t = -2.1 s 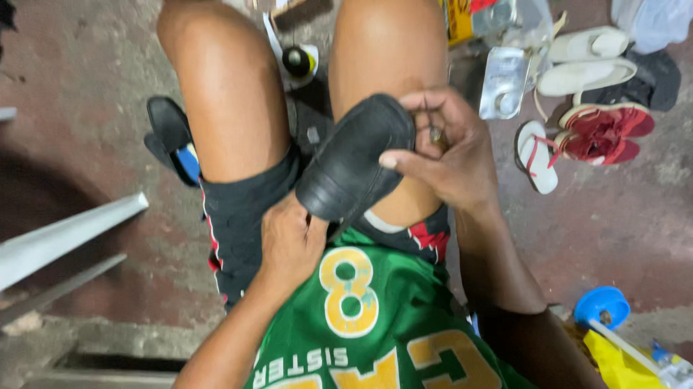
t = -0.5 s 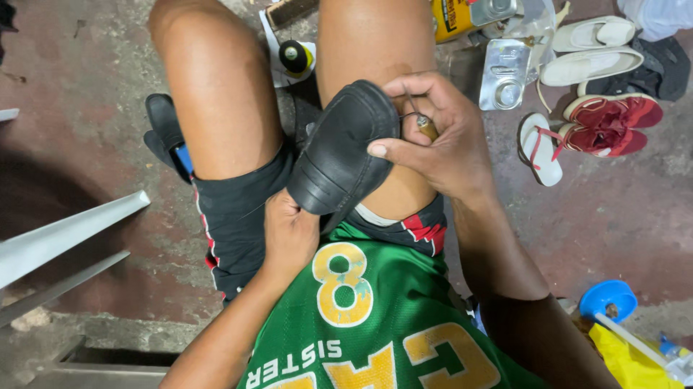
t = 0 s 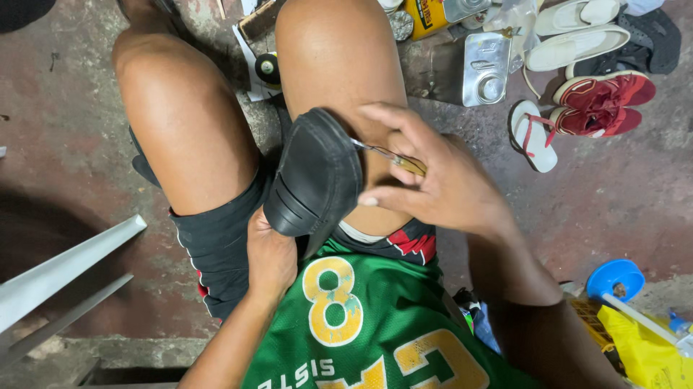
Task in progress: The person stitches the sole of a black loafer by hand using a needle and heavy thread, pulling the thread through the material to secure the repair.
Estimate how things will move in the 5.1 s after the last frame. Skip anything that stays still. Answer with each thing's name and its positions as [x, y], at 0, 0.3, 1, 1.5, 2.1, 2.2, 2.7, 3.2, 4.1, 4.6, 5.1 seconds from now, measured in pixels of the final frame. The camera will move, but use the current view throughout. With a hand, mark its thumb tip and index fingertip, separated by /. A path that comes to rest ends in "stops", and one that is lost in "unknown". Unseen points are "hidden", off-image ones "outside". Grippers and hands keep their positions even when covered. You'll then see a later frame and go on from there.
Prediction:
black leather loafer: [313, 178] [308, 187] [343, 186] [341, 191] [316, 186] [316, 164] [269, 192] [268, 198] [292, 197] [296, 196] [298, 194]
wooden-handled stitching awl: [398, 160] [406, 160] hidden hidden [397, 119] [396, 108] [388, 169] [284, 196] [305, 197] [320, 196] [343, 189]
heavy black thread: [370, 146] [371, 154] hidden hidden [366, 80] [363, 78] [350, 139] [306, 146] [328, 117] stops
left hand: [295, 208]/[305, 203] [297, 207]/[298, 192] [326, 212]/[337, 194] [333, 227]/[337, 223] [305, 201]/[212, 131] [349, 190]/[280, 106] [259, 216]/[249, 130] [264, 225]/[254, 147] [294, 214]/[294, 157] [300, 214]/[305, 150] [232, 181]/[239, 160]
right hand: [363, 202]/[358, 116] [363, 208]/[356, 125] [435, 113]/[415, 99] [375, 109]/[380, 116] [399, 75]/[383, 102] [421, 72]/[389, 94] [392, 173]/[379, 156] [307, 207]/[276, 190] [350, 218]/[318, 190] [338, 193]/[325, 186] [375, 186]/[350, 180]

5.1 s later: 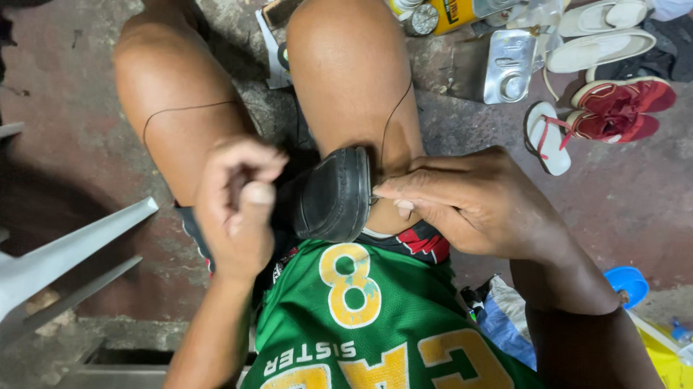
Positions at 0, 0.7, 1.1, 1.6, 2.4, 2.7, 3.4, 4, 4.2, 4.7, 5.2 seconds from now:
black leather loafer: [327, 198] [339, 183] [347, 193] [343, 195] [361, 191] [374, 192] [354, 193] [356, 195] [354, 197] [351, 195] [340, 194]
wooden-handled stitching awl: [377, 196] [404, 159] [413, 168] [405, 178] [460, 167] [486, 160] [418, 173] stops
heavy black thread: [390, 119] [390, 119] [390, 119] [390, 119] [390, 119] [81, 179] [203, 199] [210, 188] [207, 189] [211, 183] [236, 180]
left hand: [264, 185]/[268, 160] [281, 205]/[344, 161] [324, 238]/[358, 188] [313, 243]/[351, 193] [290, 219]/[277, 192] [227, 268]/[226, 266] [345, 209]/[356, 191] [351, 225]/[363, 199] [351, 225]/[362, 201] [342, 222]/[352, 202] [330, 216]/[340, 200]
right hand: [410, 194]/[385, 187] [434, 180]/[408, 164] [428, 186]/[417, 175] [425, 178]/[416, 177] [447, 170]/[440, 168] [464, 169]/[458, 163] [456, 178]/[426, 168] [458, 173]/[444, 176] [446, 175]/[437, 175] [450, 177]/[429, 169] [416, 187]/[468, 166]

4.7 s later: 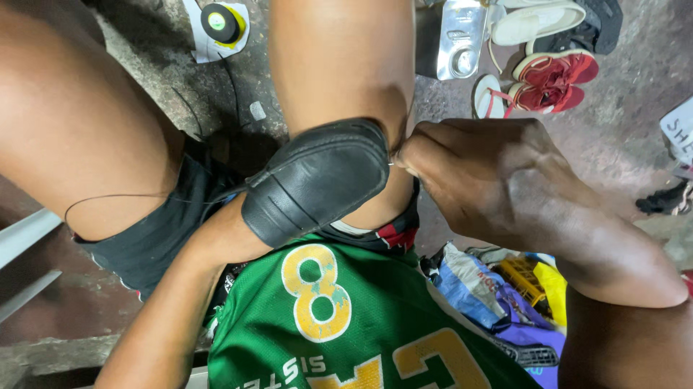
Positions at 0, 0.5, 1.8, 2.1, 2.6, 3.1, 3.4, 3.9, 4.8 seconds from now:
black leather loafer: [312, 184] [299, 183] [292, 196] [300, 190] stops
wooden-handled stitching awl: [393, 163] [392, 156] [431, 141] [432, 172] hidden hidden hidden hidden [420, 182]
heavy black thread: [130, 196] [140, 202] [389, 155] [396, 165] [169, 213] [445, 142] [494, 122] [567, 79] [157, 195]
left hand: [305, 216]/[314, 192] [291, 211]/[301, 192] [259, 232]/[277, 229] [254, 221]/[241, 185] [422, 219]/[444, 192] [443, 210]/[489, 181] [439, 199]/[478, 161] [419, 197]/[510, 149] [465, 205]/[487, 108]
right hand: [429, 167]/[407, 160] [388, 176]/[443, 150] [438, 151]/[461, 142] [439, 181]/[450, 171] [427, 221]/[432, 188] [493, 154]/[487, 150] [527, 118]/[514, 124] [651, 48]/[641, 50] [434, 187]/[427, 162]

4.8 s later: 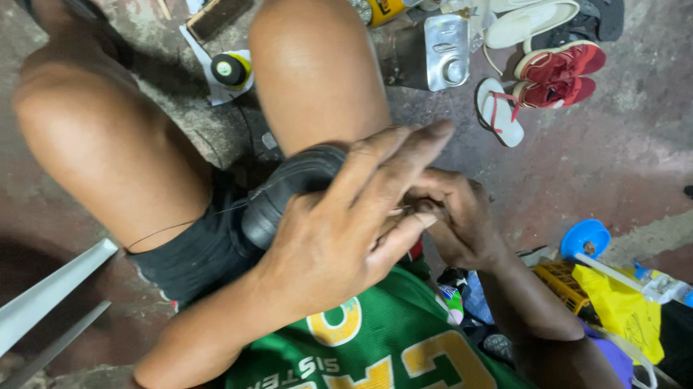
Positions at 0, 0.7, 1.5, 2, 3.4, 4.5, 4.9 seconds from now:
black leather loafer: [284, 192] [297, 222] [298, 215] [310, 210] [308, 194] [301, 198] [283, 205]
wooden-handled stitching awl: [409, 205] [400, 181] [406, 178] [416, 171] [393, 167] [378, 176] [400, 195]
heavy black thread: [179, 225] [207, 225] [207, 225] [207, 225] [379, 168] [355, 241] [357, 192]
white plastic chair: [43, 297] outside outside outside [13, 303] stops
left hand: [434, 223]/[430, 139] outside outside outside [114, 293]/[112, 334] [274, 212]/[282, 209] [266, 213]/[265, 192]
right hand: [423, 209]/[415, 187] [366, 205]/[370, 142] [371, 203]/[380, 137] [379, 195]/[384, 134] [344, 197]/[346, 136] [331, 215]/[325, 146] [377, 235]/[351, 138]

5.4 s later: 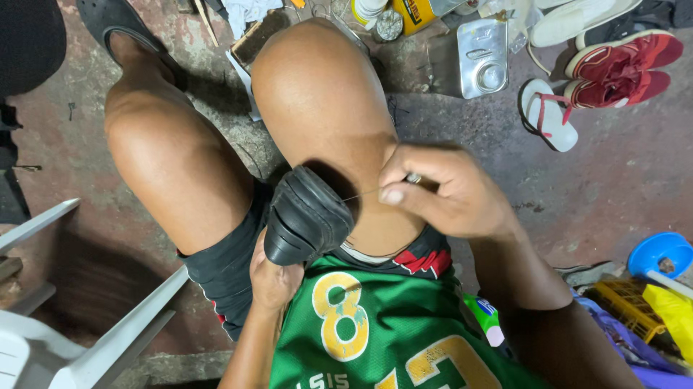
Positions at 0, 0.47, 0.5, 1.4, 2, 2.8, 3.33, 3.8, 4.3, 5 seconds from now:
black leather loafer: [307, 217] [311, 231] [311, 232] [311, 216] [279, 255] [298, 251] [316, 238] [310, 246] [311, 239] [315, 228]
wooden-handled stitching awl: [415, 178] [367, 145] [368, 144] [407, 168] [298, 274] [323, 256] [339, 243] [343, 248] [351, 236] [377, 215]
heavy black thread: [363, 194] [336, 195] [336, 196] [354, 187] [352, 196] stops
left hand: [281, 240]/[296, 214] [298, 248]/[305, 235] [299, 249]/[305, 237] [345, 227]/[293, 164] [293, 294]/[271, 218] [323, 278]/[294, 207] [335, 262]/[317, 198] [335, 271]/[316, 208] [343, 265]/[317, 201] [253, 286]/[315, 222]
right hand: [380, 194]/[385, 193] [358, 163]/[363, 190] [355, 162]/[363, 189] [432, 135]/[386, 161] [343, 266]/[306, 257] [378, 287]/[336, 255] [370, 241]/[348, 238] [363, 237]/[351, 235] [373, 231]/[358, 229] [412, 226]/[387, 212]

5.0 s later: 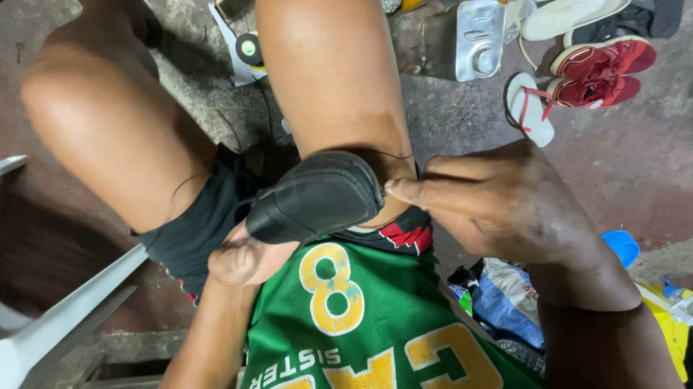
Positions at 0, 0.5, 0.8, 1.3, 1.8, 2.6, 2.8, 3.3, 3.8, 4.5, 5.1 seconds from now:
black leather loafer: [314, 200] [321, 199] [325, 199] [338, 191] [347, 191] [335, 188] [334, 190] [331, 187] [331, 184] [317, 196] [309, 196]
wooden-handled stitching awl: [384, 191] [398, 180] [409, 179] [427, 177] [483, 154] [418, 159] [421, 172] [402, 169] [405, 173] [409, 178] hidden
heavy black thread: [388, 153] [388, 153] [388, 153] [388, 153] [193, 205] [198, 244] [199, 245] [197, 242] hidden hidden hidden
left hand: [242, 256]/[313, 194] [295, 267]/[338, 203] [310, 273]/[345, 208] [223, 246]/[241, 257] [268, 207]/[250, 203] [300, 219]/[308, 212] [322, 212]/[328, 193] [329, 218]/[341, 187] [328, 219]/[342, 189] [301, 217]/[312, 195] [290, 218]/[302, 205]
right hand: [421, 206]/[397, 188] [422, 196]/[408, 183] [421, 196]/[422, 193] [436, 181]/[429, 170] [462, 166]/[455, 156] [444, 169]/[429, 162] [452, 170]/[442, 167] [452, 174]/[433, 175] [434, 174]/[414, 176] [412, 196]/[438, 177] [397, 187]/[416, 170]

